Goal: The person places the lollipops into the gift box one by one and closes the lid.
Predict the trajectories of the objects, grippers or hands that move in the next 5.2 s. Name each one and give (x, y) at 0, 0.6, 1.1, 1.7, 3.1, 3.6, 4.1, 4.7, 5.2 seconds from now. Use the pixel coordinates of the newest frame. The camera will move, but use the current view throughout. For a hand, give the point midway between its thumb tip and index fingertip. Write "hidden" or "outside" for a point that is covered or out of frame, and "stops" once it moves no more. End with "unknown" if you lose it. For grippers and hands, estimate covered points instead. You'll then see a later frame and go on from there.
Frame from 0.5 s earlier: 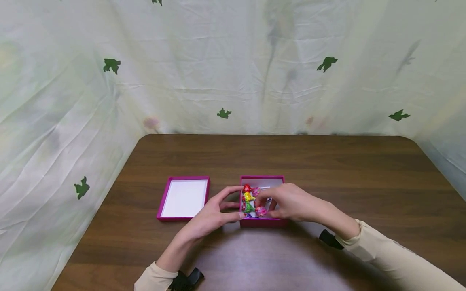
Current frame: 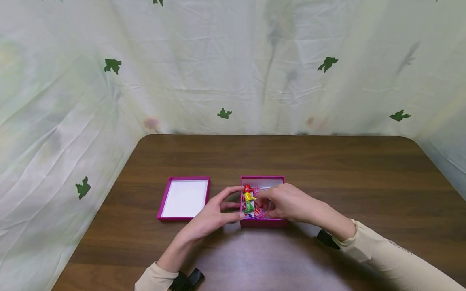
magenta gift box lid: (185, 199) (185, 199) (185, 199) (185, 199) (185, 199) (184, 204) (180, 203) (211, 192) (250, 184)
left hand: (238, 201) (238, 201) (238, 201) (238, 200) (160, 196) (157, 200) (151, 199) (176, 189) (216, 183)
right hand: (257, 212) (258, 213) (257, 213) (259, 203) (197, 211) (195, 211) (196, 213) (233, 197) (270, 179)

